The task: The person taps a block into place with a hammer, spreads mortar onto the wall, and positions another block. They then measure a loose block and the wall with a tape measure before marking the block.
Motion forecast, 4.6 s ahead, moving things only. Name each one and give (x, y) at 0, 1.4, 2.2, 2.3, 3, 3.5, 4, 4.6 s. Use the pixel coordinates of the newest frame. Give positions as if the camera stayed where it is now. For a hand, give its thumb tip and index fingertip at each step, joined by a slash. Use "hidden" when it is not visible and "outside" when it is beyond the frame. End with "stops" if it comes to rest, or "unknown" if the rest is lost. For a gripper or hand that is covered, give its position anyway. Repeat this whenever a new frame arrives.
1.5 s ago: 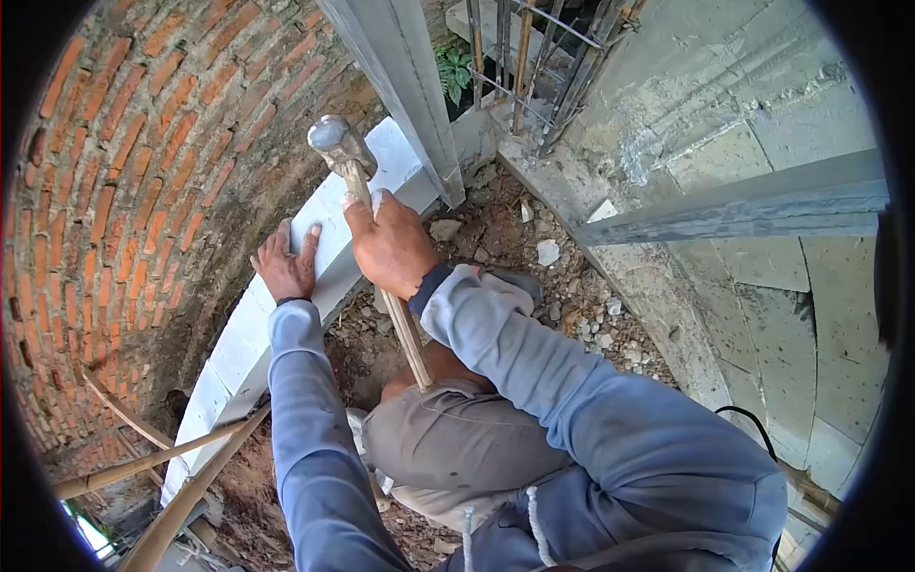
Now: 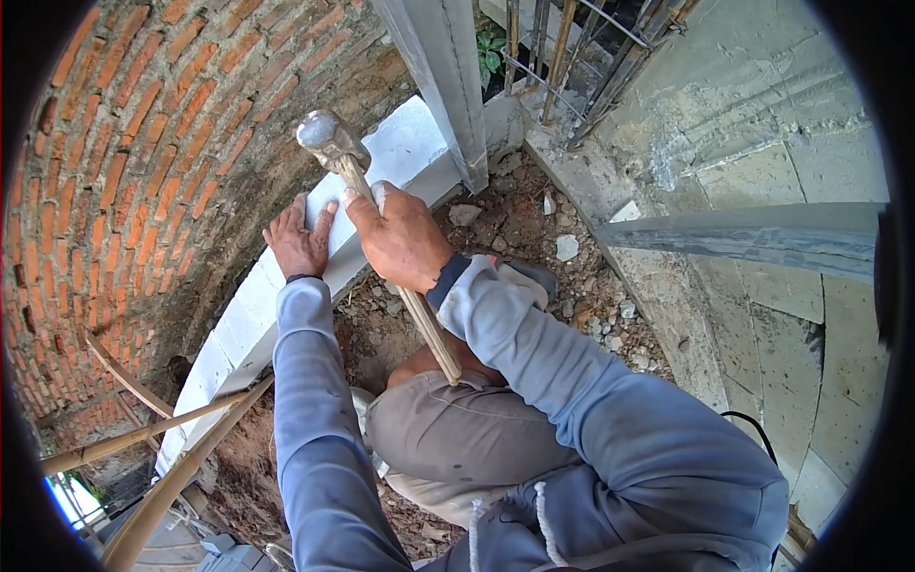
wooden-handled hammer: (375, 232) (500, 246) stops
right hand: (354, 195)/(379, 213) (481, 117)/(480, 123) (484, 116)/(487, 113) (464, 109)/(471, 111) (463, 115)/(466, 118) (469, 105)/(468, 107) (464, 107)/(464, 112) (472, 110)/(469, 120)

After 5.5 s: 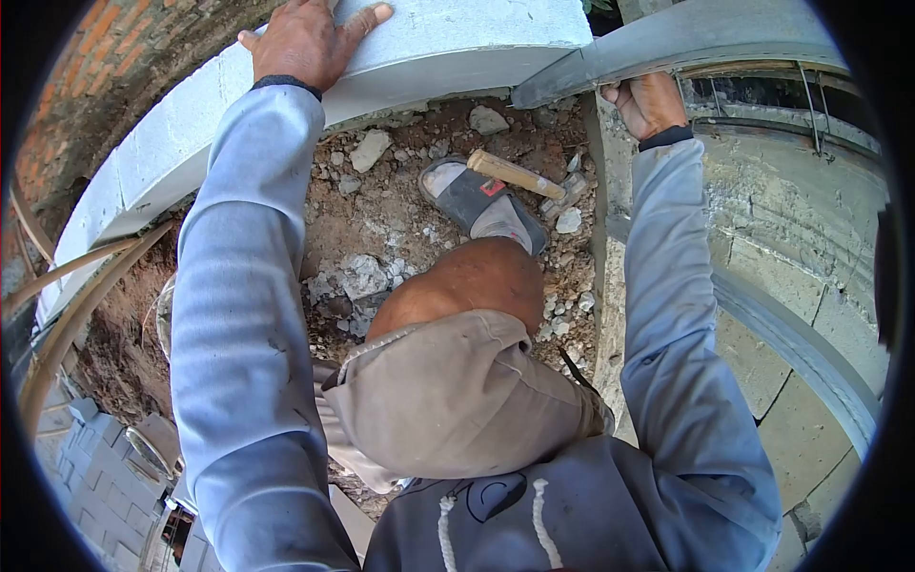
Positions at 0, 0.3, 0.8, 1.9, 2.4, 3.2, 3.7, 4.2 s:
left hand: (383, 17)/outside (383, 18)/outside (208, 157)/(168, 190) (153, 156)/(143, 196) (148, 159)/(132, 194) (147, 158)/(133, 191) stops
right hand: (621, 51)/(608, 52) (623, 55)/(613, 56) (618, 64)/(612, 57) (158, 82)/(177, 71) (104, 163)/(122, 137) (112, 158)/(129, 134) stops

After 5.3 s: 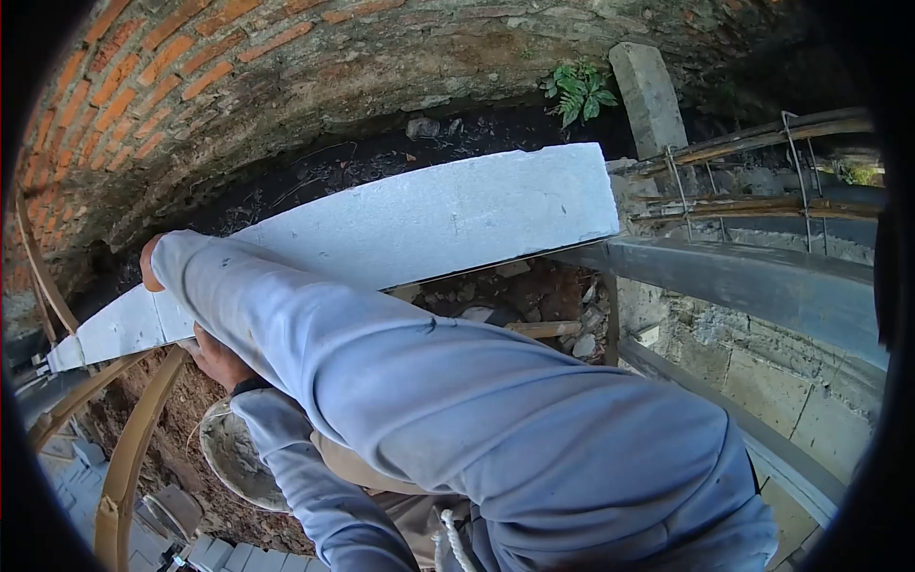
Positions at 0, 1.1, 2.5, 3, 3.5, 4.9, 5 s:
wooden-handled hammer: (550, 329) (550, 329) (468, 357) (289, 345) (259, 349) (252, 349) (252, 349)
left hand: (207, 324)/(195, 312) (202, 318)/(182, 327) (175, 314)/(184, 326) (174, 325)/(183, 324) (180, 320)/(184, 323) stops
right hand: (159, 277)/(156, 268) (505, 347)/(506, 358) (453, 360)/(436, 325) (308, 357)/(305, 330) (273, 356)/(271, 338) (266, 358)/(264, 337) (266, 360)/(265, 338)

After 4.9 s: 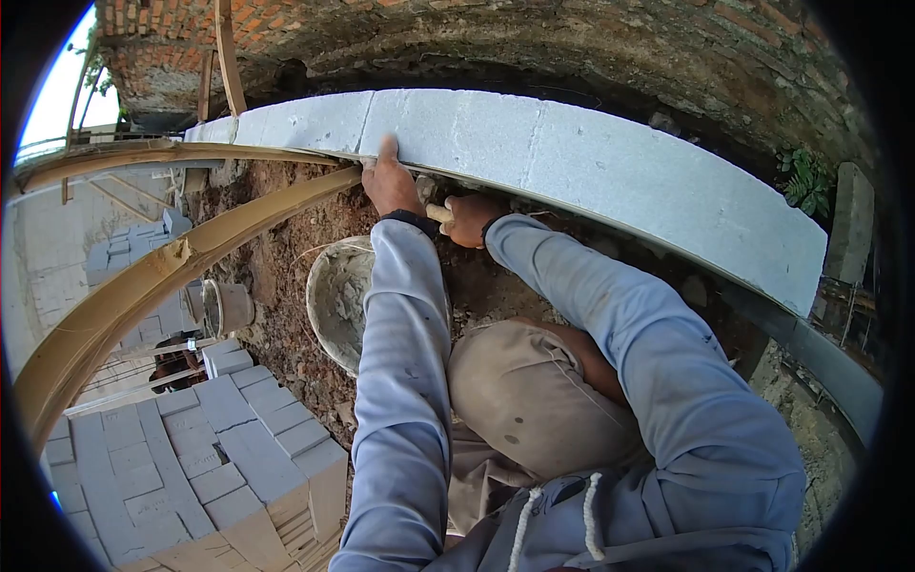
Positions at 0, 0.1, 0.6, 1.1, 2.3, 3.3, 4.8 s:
wooden-handled hammer: (436, 210) (436, 210) (437, 211) (439, 207) (535, 293) (572, 303) (572, 300)
left hand: (399, 139)/(388, 147) (396, 136)/(387, 143) (390, 136)/(391, 141) (385, 137)/(394, 139) (358, 158)/(373, 157) (452, 199)/(443, 190) (505, 283)/(484, 263)
right hand: (445, 227)/(454, 208) (444, 227)/(454, 210) (446, 228)/(455, 210) (445, 225)/(456, 210) (551, 312)/(556, 289) (581, 323)/(585, 304) (581, 321)/(586, 304)

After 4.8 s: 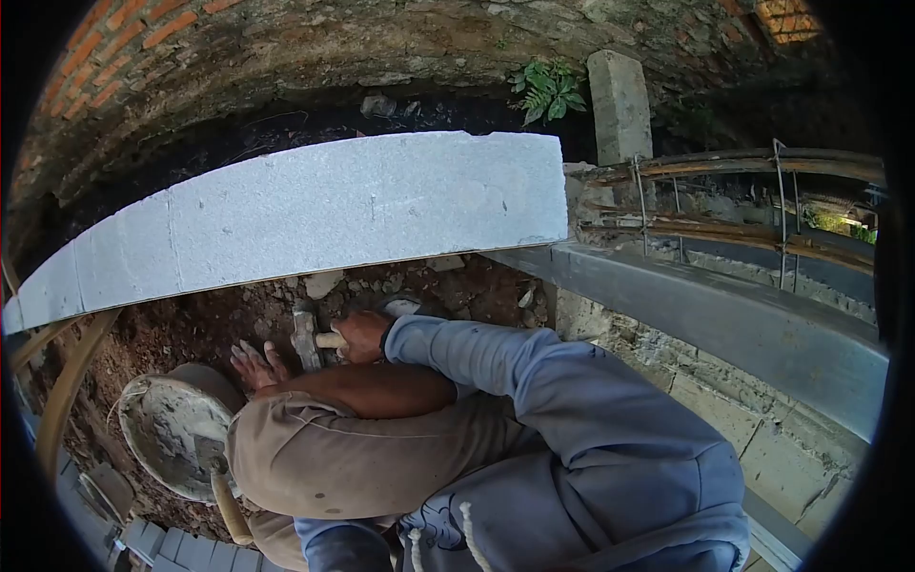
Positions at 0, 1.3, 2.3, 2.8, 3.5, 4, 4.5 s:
wooden-handled hammer: (320, 339) (319, 320) (276, 323) (274, 298) (274, 288) (286, 302) (249, 358)
left hand: (269, 348)/(242, 339) (211, 491)/(196, 495) (307, 352)/(290, 340) (311, 368)/(299, 354) (301, 387)/(291, 382) (291, 428)/(293, 419) (315, 493)/(320, 480)
right hand: (343, 351)/(341, 330) (345, 338)/(343, 325) (305, 329)/(308, 321) (325, 312)/(329, 297) (332, 312)/(328, 297) (372, 296)/(368, 284) (278, 378)/(275, 339)

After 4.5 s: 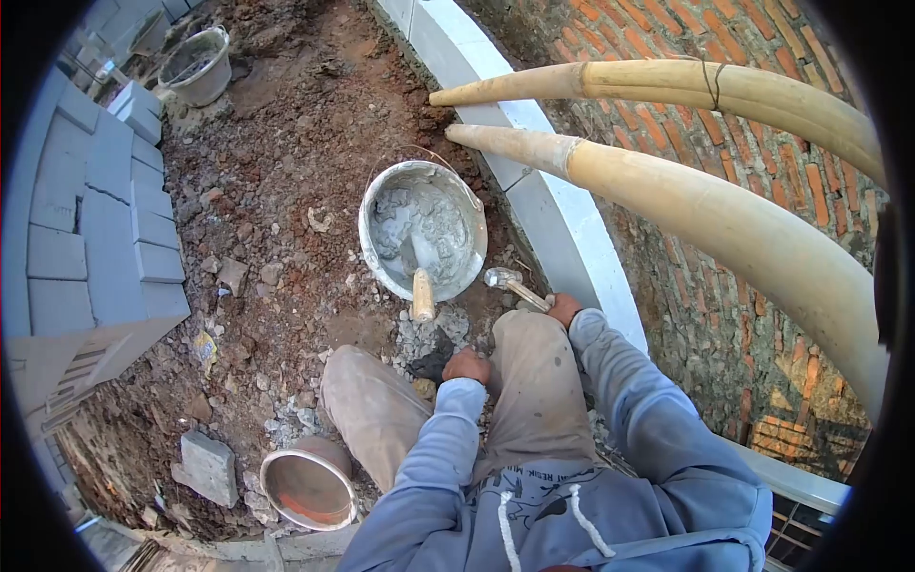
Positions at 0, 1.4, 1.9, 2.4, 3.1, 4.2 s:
wooden-handled hammer: (520, 290) (377, 262) (283, 138) (209, 188) stops
left hand: (480, 359)/(471, 358) (117, 371)/(128, 384) (65, 407)/(70, 405) unknown
right hand: (539, 317)/(548, 308) (324, 248)/(341, 236) (219, 69)/(229, 81) (75, 85)/(94, 84) outside outside

